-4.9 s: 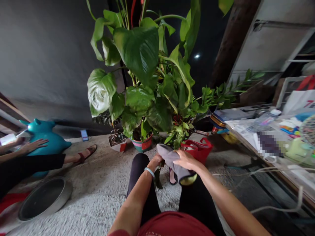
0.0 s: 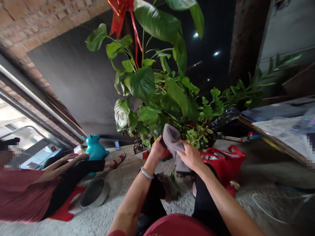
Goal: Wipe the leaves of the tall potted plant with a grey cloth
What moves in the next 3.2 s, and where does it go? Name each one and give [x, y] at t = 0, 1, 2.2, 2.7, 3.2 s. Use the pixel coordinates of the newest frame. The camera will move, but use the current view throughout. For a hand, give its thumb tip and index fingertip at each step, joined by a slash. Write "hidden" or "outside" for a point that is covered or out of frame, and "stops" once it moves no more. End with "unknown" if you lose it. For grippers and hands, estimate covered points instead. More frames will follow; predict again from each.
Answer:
grey cloth: [176, 147] [172, 151] [218, 97] [216, 95] [211, 124]
right hand: [178, 149]/[174, 141] [173, 143]/[164, 134] [214, 103]/[220, 97] [213, 98]/[218, 86] [208, 119]/[210, 112]

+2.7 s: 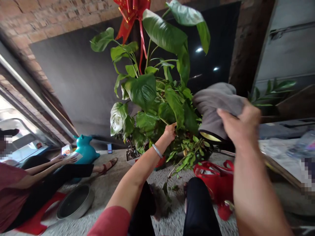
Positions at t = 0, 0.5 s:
grey cloth: [218, 111] [211, 140]
right hand: [214, 114]/[220, 102] [208, 135]/[210, 127]

